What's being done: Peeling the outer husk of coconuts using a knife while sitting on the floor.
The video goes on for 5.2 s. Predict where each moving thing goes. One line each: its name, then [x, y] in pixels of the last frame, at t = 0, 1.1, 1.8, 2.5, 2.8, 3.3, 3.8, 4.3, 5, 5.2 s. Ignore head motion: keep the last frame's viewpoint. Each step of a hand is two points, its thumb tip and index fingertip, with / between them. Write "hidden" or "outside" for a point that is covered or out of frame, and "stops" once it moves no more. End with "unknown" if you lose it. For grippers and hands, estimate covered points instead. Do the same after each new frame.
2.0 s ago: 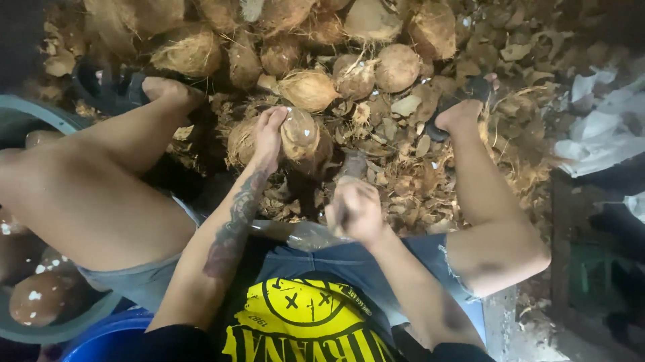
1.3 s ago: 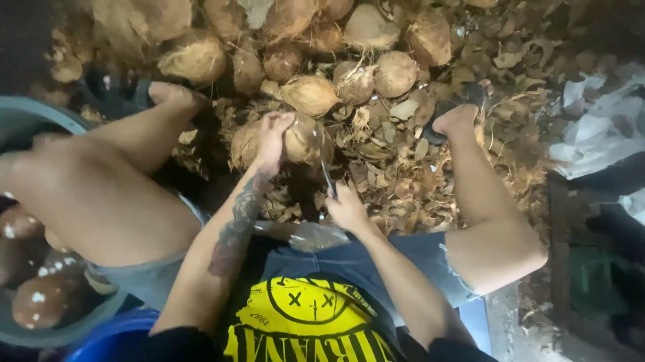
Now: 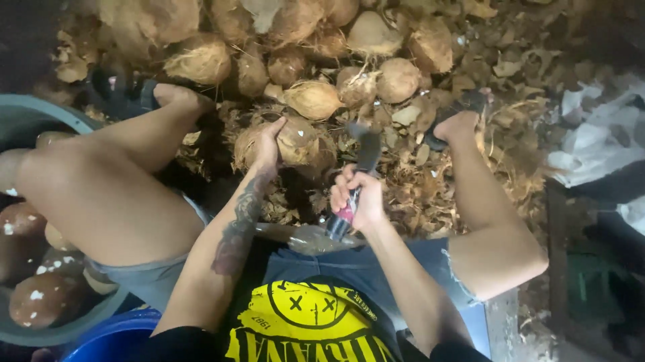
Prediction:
round brown coconut with white nicks: [296, 142] [293, 149] [302, 152] [300, 142] [301, 150] [301, 146] [292, 145] [294, 149] [272, 138] [279, 143]
curved machete knife: [361, 173] [389, 145] [332, 180] [399, 208] [326, 182] [321, 175] [397, 218] [352, 174] [361, 168] [459, 269]
left hand: [295, 113]/[289, 120] [292, 122]/[291, 125] [310, 128]/[306, 129] [294, 115]/[289, 129] [301, 121]/[287, 129] [291, 119]/[285, 135] [291, 119]/[284, 129] [296, 121]/[288, 128] [263, 115]/[263, 118] [279, 118]/[271, 123]
right hand: [350, 188]/[352, 181] [357, 180]/[363, 176] [336, 211]/[339, 211] [332, 212]/[336, 217] [325, 209]/[328, 210] [332, 210]/[333, 195] [348, 209]/[352, 214] [340, 196]/[340, 189] [334, 214]/[332, 203] [337, 218]/[335, 215]

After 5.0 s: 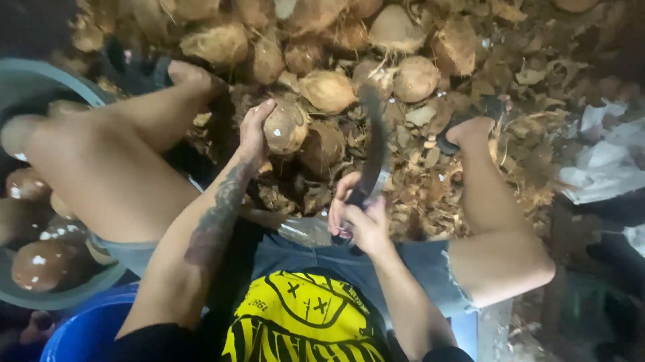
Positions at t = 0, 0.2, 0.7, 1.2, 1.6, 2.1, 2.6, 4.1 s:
round brown coconut with white nicks: [283, 127] [289, 132] [302, 142] [303, 143] [299, 141] [303, 131] [303, 141] [306, 137]
curved machete knife: [371, 166] [460, 278] [449, 236] [399, 204] [333, 186] [419, 224] [339, 185] [351, 177]
left hand: [277, 102]/[276, 105] [293, 106]/[283, 111] [304, 120]/[299, 118] [294, 117]/[307, 125] [287, 110]/[304, 120] [288, 103]/[305, 97] [297, 113]/[302, 121] [286, 108]/[301, 117]
right hand: [339, 209]/[338, 198] [342, 214]/[340, 211] [348, 221]/[351, 224] [350, 246]/[351, 252] [330, 226]/[333, 226] [345, 248]/[352, 257] [335, 219]/[337, 222] [346, 212]/[345, 212]

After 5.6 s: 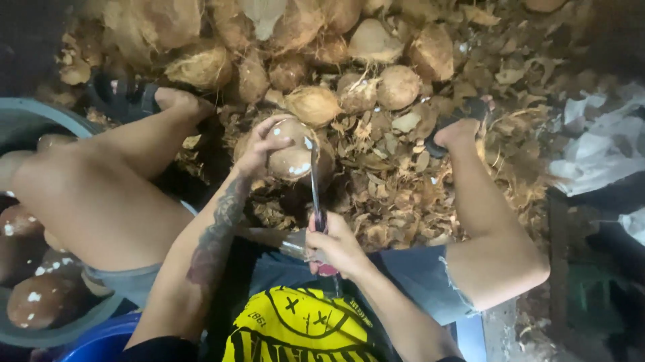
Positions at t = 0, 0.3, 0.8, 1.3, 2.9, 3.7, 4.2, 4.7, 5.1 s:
round brown coconut with white nicks: [288, 149] [286, 151] [286, 149] [288, 152] [288, 148] [288, 146] [285, 126] [275, 131] [282, 136]
curved machete knife: [316, 201] [386, 257] [346, 189] [339, 204] [321, 193] [322, 184] [403, 154] [331, 197] [318, 184]
left hand: [294, 137]/[294, 113] [279, 125]/[290, 135] [284, 134]/[291, 115] [276, 117]/[290, 121] [274, 120]/[287, 128] [282, 120]/[288, 124] [246, 103]/[282, 104] [255, 99]/[279, 105] [279, 115]/[289, 119]
right hand: [310, 239]/[313, 236] [328, 281]/[335, 281] [336, 234]/[336, 235] [329, 224]/[329, 225] [318, 220]/[317, 216] [320, 228]/[321, 227] [337, 229]/[344, 219] [325, 221]/[324, 221] [332, 203]/[336, 216]

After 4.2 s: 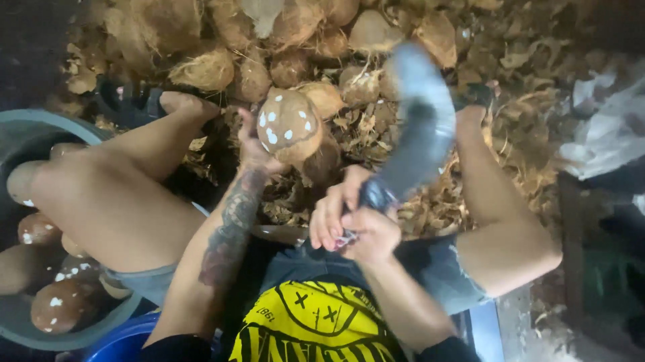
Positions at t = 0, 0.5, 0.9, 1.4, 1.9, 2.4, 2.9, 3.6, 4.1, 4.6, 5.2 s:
round brown coconut with white nicks: [288, 125] [279, 130] [286, 135] [288, 135] [284, 142] [286, 149] [287, 146] [290, 150] [287, 148] [284, 137] [281, 134]
curved machete knife: [408, 146] [337, 193] [323, 181] [392, 162] [345, 220] [394, 274] [342, 182] [341, 185] [327, 195] [352, 170] [338, 186]
left hand: [250, 104]/[285, 103] [257, 99]/[282, 104] [282, 114]/[292, 117] [269, 108]/[291, 115] [266, 117]/[285, 121] [276, 121]/[290, 128] [267, 123]/[280, 124] [255, 116]/[290, 119] [260, 123]/[279, 122] [255, 120]/[274, 118] [259, 114]/[273, 112]
right hand: [346, 223]/[353, 213] [332, 217]/[331, 217] [338, 199]/[342, 212] [332, 224]/[342, 220] [337, 244]/[338, 247] [337, 226]/[338, 219] [316, 230]/[326, 224] [324, 223]/[330, 225] [319, 226]/[324, 228] [313, 225]/[323, 220] [318, 225]/[322, 227]

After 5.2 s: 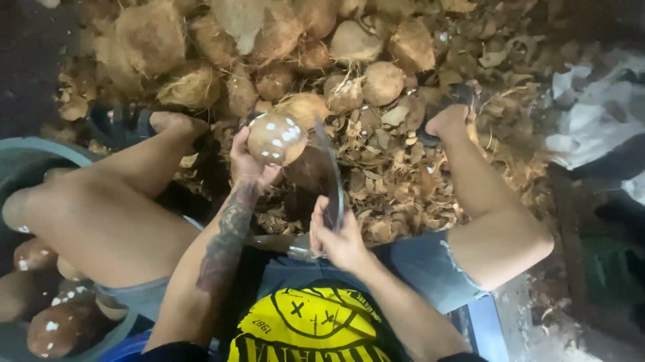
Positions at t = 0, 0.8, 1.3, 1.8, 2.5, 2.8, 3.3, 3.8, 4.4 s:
round brown coconut with white nicks: [276, 140] [287, 159] [286, 152] [287, 158] [278, 149] [275, 137] [275, 144] stops
curved machete knife: [333, 186] [352, 215] [360, 214] [388, 181] [390, 235] [340, 202] [338, 204] [318, 191] [322, 193]
left hand: [254, 122]/[268, 120] [280, 131]/[286, 138] [275, 122]/[289, 131] [270, 130]/[285, 135] [259, 120]/[277, 131] [238, 111]/[270, 111] [249, 113]/[272, 112] [259, 119]/[273, 123] [252, 125]/[267, 124]
right hand: [314, 226]/[318, 227] [327, 231]/[331, 226] [325, 229]/[331, 234] [354, 198]/[346, 224] [325, 225]/[329, 225] [328, 220]/[328, 219] [324, 223]/[322, 224] [317, 217]/[318, 212] [316, 216]/[315, 219]

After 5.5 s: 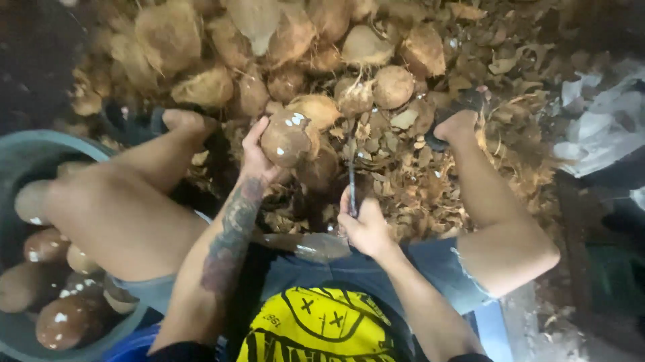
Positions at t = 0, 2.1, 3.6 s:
round brown coconut with white nicks: [286, 139] [289, 153] [286, 153]
curved machete knife: [352, 181] [323, 196] [423, 241]
left hand: [270, 117]/[290, 118] [274, 129]/[281, 129] [268, 128]/[282, 130]
right hand: [346, 227]/[347, 229] [320, 221]/[323, 223] [342, 222]/[345, 230]

